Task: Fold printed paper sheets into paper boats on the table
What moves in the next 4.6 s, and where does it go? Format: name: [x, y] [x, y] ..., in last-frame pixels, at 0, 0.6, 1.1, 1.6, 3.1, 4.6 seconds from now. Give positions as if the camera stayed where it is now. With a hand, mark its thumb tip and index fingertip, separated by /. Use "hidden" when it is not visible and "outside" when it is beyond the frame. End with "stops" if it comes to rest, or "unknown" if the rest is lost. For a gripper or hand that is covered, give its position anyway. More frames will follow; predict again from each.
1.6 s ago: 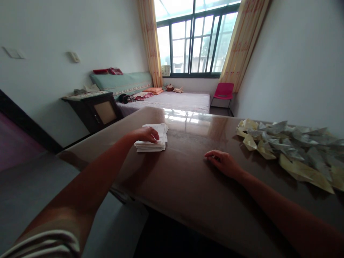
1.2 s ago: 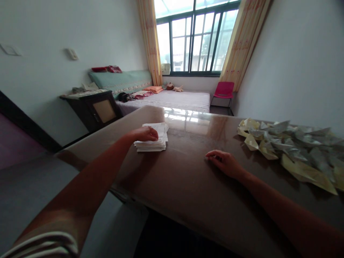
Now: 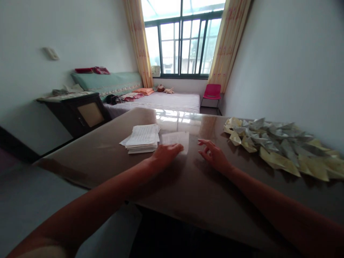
white printed paper sheet: [176, 142] [191, 165] [208, 155] stops
left hand: [180, 150]/[179, 151] [202, 156]/[201, 155] [187, 167]/[201, 167] [199, 149]/[198, 136] [199, 152]/[201, 150] [195, 159]/[197, 159]
right hand: [200, 153]/[197, 143] [206, 170]/[200, 159] [219, 166]/[215, 165] [219, 155]/[220, 146] [221, 160]/[217, 155] [218, 166]/[221, 166]

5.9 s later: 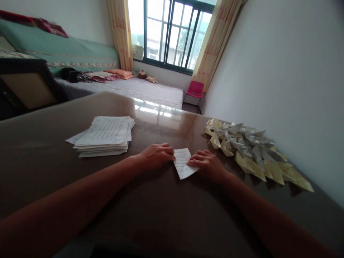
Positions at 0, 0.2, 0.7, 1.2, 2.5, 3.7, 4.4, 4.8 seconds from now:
left hand: [167, 159]/[176, 161] [167, 167]/[177, 171] [165, 169]/[172, 170] [169, 165]/[175, 162] [174, 180]/[175, 168] [174, 169]/[170, 164] [174, 169]/[173, 163] [171, 163]/[173, 162]
right hand: [194, 168]/[187, 166] [194, 170]/[189, 171] [188, 158]/[194, 163] [187, 159]/[192, 162] [182, 181]/[183, 167] [191, 170]/[189, 168] [187, 164]/[185, 162] [189, 163]/[186, 162]

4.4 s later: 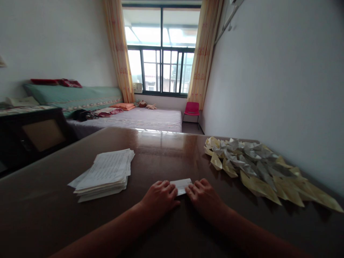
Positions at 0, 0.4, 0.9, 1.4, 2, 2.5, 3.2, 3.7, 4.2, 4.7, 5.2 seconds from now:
white printed paper sheet: [181, 186] [181, 187] [184, 186] [188, 191] [194, 206] [195, 209] [201, 211] [183, 188] stops
left hand: [177, 201]/[176, 194] [173, 195]/[175, 194] [173, 194]/[181, 187] [176, 194]/[173, 196] [179, 201]/[179, 201] [180, 201]/[181, 200] [185, 207]/[192, 202] [182, 201]/[179, 201] [175, 205]/[183, 206] [175, 205]/[181, 207] [179, 208]/[186, 205]
right hand: [190, 194]/[187, 191] [192, 193]/[189, 191] [191, 197]/[191, 199] [192, 183]/[190, 181] [188, 194]/[185, 183] [191, 191]/[190, 191] [192, 182]/[190, 183] [190, 213]/[188, 200] [193, 200]/[198, 206] [192, 198]/[201, 202] [192, 197]/[201, 201]

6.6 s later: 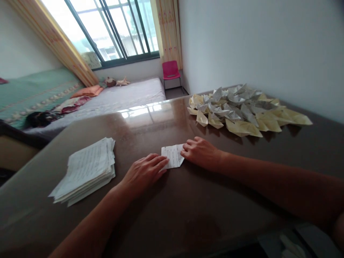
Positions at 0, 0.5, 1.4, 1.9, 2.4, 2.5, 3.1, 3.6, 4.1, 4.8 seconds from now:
white printed paper sheet: [173, 156] [175, 158] [176, 158] [176, 157] [175, 156] [175, 155] [175, 157] [174, 159] [174, 157] [178, 175]
left hand: [166, 170]/[170, 161] [168, 174]/[174, 170] [172, 164]/[168, 169] [172, 163]/[168, 168] [172, 167]/[176, 162] [173, 173]/[179, 167] [167, 176]/[175, 168] [165, 167]/[169, 169] [169, 164]/[169, 157] [167, 166]/[173, 162]
right hand: [187, 156]/[186, 156] [185, 150]/[182, 153] [187, 163]/[182, 164] [188, 169]/[181, 168] [185, 168]/[187, 169] [185, 168]/[185, 168] [189, 176]/[188, 174] [179, 165]/[177, 160] [178, 162]/[172, 157] [176, 153]/[176, 154]

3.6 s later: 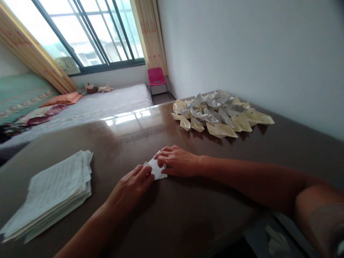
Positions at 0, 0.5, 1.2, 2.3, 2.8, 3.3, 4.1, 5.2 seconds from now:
white printed paper sheet: [156, 168] [157, 166] [162, 185] [158, 173] [155, 172] [154, 168] stops
left hand: [148, 178]/[152, 179] [151, 174]/[152, 166] [149, 177]/[156, 172] [155, 188]/[157, 178] [157, 187]/[156, 178] unknown
right hand: [161, 174]/[160, 169] [161, 171]/[154, 166] [158, 162]/[159, 163] [166, 189]/[159, 173] [162, 180]/[160, 176] [163, 175]/[164, 174] [159, 169]/[166, 168] [164, 177]/[160, 173]

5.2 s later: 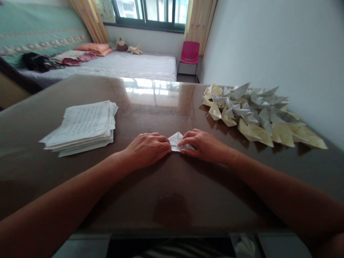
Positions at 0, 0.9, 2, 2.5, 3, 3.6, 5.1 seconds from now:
left hand: [171, 150]/[170, 151] [171, 151]/[169, 151] [169, 141]/[172, 138] [158, 154]/[163, 150] [166, 152]/[177, 146] [168, 152]/[177, 148] [171, 151]/[180, 148]
right hand: [182, 153]/[178, 147] [184, 151]/[184, 150] [185, 143]/[188, 142] [185, 142]/[187, 142] [185, 142]/[187, 141] [194, 145]/[192, 145] [184, 147]/[189, 142]

